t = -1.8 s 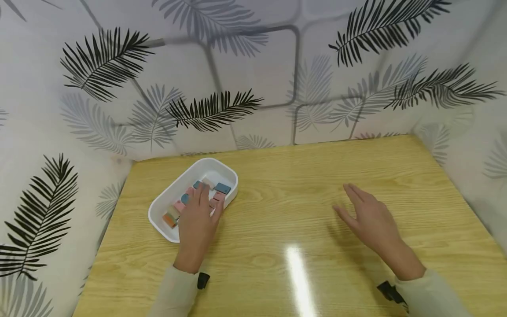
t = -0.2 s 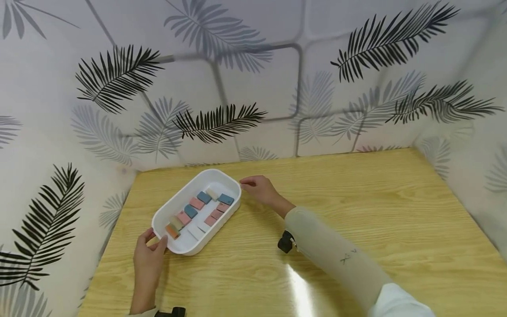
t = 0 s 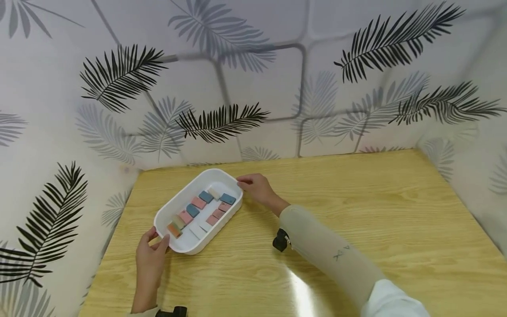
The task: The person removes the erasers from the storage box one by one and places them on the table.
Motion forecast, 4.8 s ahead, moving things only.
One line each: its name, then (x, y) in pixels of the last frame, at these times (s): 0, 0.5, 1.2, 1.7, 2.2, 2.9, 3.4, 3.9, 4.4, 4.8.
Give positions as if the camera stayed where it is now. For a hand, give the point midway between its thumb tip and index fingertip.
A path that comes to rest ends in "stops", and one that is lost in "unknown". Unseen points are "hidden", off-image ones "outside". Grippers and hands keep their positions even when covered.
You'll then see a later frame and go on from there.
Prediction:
white plastic storage box: (199, 211) (207, 209) (235, 197) (258, 193) (283, 192) (293, 193) stops
blue eraser: (228, 199) (228, 199) (228, 199) (228, 199) (228, 199) (228, 199) (228, 199) (311, 201) hidden hidden
left hand: (170, 225) (176, 217) (200, 194) (223, 185) (244, 183) (251, 183) (250, 186) stops
right hand: (241, 180) (249, 182) (275, 183) (298, 186) (321, 189) (330, 190) (315, 192) (312, 200) stops

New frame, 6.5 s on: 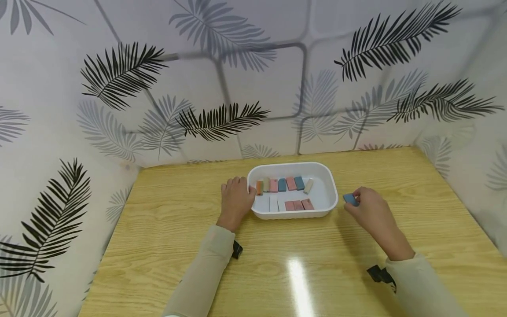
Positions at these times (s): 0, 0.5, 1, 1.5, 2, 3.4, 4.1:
blue eraser: (350, 200) (373, 216) (386, 226) stops
right hand: (343, 197) (364, 212) (377, 221) (377, 222) (377, 222) (305, 198) (304, 199)

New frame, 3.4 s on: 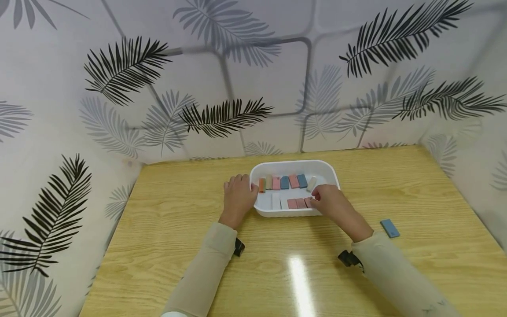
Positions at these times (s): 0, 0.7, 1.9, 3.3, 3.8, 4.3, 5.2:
pink eraser: (309, 203) (308, 202) (313, 189) (396, 214) (398, 222) (398, 222) hidden
right hand: (308, 196) (306, 197) (309, 189) (385, 207) (387, 215) (387, 215) (383, 209)

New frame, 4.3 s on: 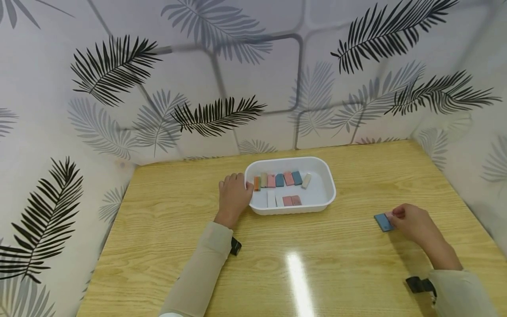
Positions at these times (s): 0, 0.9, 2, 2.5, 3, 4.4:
pink eraser: (296, 200) (296, 200) (296, 200) (296, 201) (295, 199) (292, 190)
right hand: (380, 210) (377, 204) (301, 195) (296, 197) (294, 196) (291, 187)

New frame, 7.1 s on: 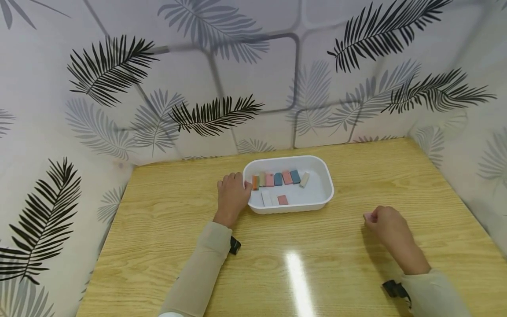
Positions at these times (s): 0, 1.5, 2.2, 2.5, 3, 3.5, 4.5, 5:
off-white eraser: (304, 180) (304, 180) (304, 180) (304, 178) (304, 178) (303, 177) (294, 178) (314, 185)
right hand: (361, 216) (349, 200) (305, 184) (303, 185) (302, 183) (301, 183) (295, 179) (314, 186)

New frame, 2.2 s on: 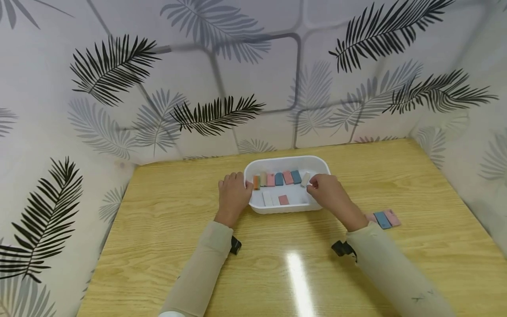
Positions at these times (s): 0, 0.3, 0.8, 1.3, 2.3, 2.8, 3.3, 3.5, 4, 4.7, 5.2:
off-white eraser: (305, 180) (305, 178) (305, 178) (304, 177) (295, 178) (315, 185) (382, 196) (402, 203) (401, 213) stops
right hand: (306, 184) (304, 185) (303, 183) (302, 183) (296, 179) (315, 186) (375, 197) (392, 203) (392, 210) (391, 214) (382, 202)

